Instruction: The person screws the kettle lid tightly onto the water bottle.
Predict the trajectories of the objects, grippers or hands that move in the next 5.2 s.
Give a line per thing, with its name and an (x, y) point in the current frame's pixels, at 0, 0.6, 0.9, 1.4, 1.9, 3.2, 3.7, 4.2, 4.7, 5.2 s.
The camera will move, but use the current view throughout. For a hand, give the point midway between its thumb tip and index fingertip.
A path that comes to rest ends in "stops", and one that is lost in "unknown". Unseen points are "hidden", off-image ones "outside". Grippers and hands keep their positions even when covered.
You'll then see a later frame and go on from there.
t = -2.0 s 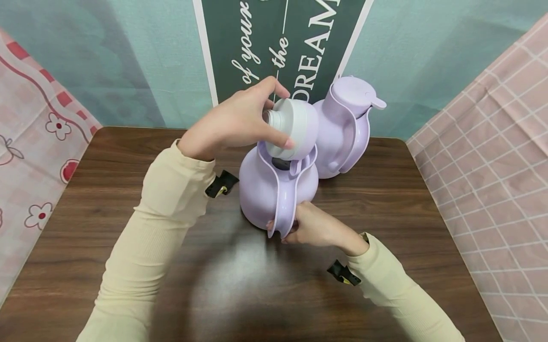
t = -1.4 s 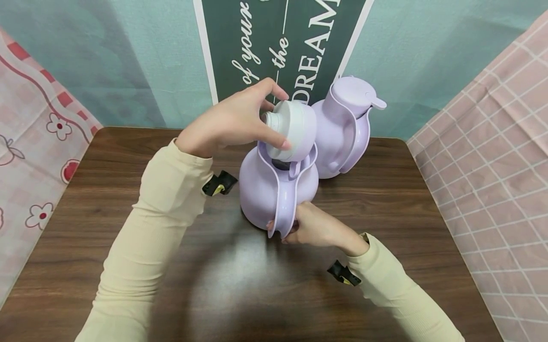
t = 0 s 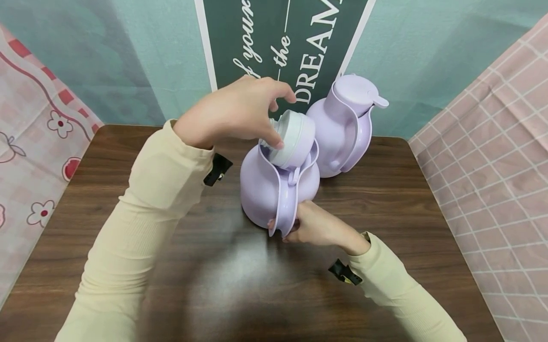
left hand: (292, 122) (297, 131) (299, 133) (299, 133) (300, 134) (295, 132) (291, 131) (288, 131) (293, 136) (288, 136)

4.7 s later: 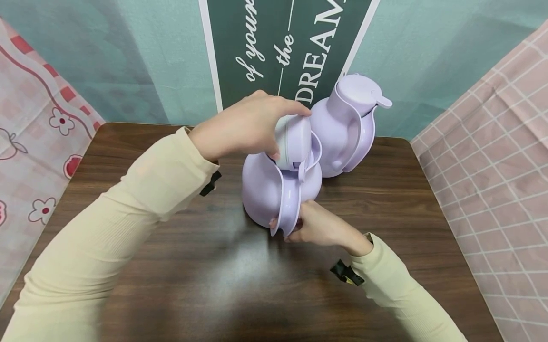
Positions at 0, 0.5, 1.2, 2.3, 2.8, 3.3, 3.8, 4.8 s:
left hand: (296, 135) (291, 135) (290, 133) (291, 136) (290, 140) (287, 149) stops

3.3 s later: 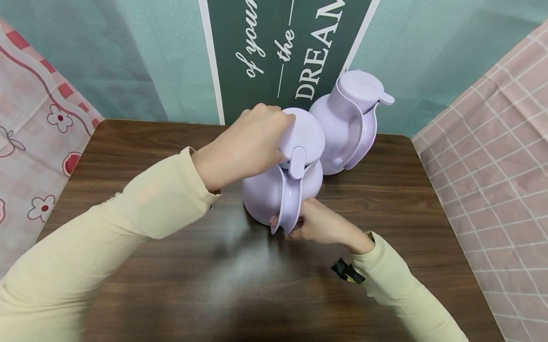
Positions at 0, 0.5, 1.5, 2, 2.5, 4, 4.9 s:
left hand: (288, 146) (284, 149) (284, 149) (289, 141) (289, 142) (284, 141) (275, 149)

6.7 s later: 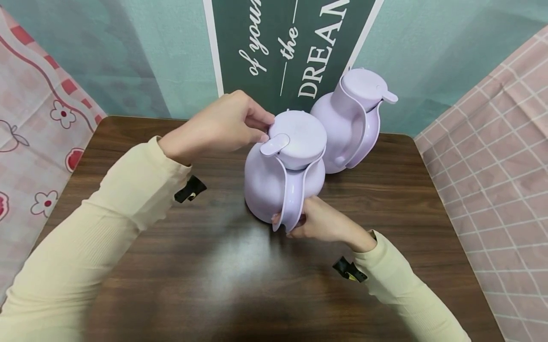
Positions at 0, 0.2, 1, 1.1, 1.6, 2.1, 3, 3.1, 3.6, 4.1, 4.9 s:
left hand: (275, 130) (276, 126) (263, 129) (262, 132) (262, 137) (262, 131) (257, 130) (260, 133) (268, 137) (274, 135) (274, 130)

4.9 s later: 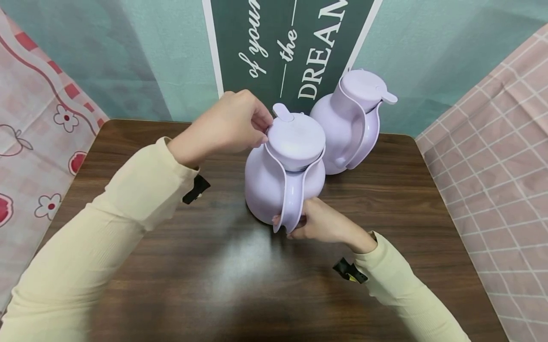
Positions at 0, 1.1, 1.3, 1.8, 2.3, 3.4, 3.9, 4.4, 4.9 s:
left hand: (273, 131) (272, 132) (278, 125) (271, 132) (273, 135) (275, 132) (277, 129) (281, 122) (274, 129)

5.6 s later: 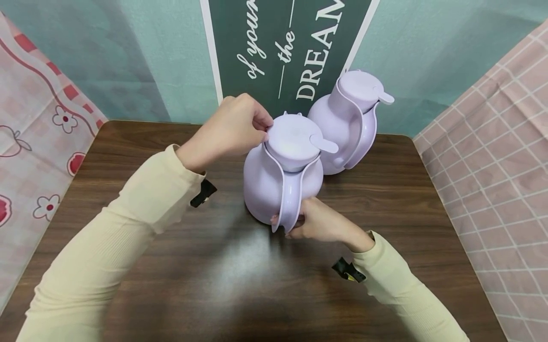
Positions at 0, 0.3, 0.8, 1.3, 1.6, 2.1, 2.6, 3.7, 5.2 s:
left hand: (274, 130) (276, 127) (278, 122) (273, 133) (261, 140) (268, 138) (261, 129) (260, 142) (256, 141)

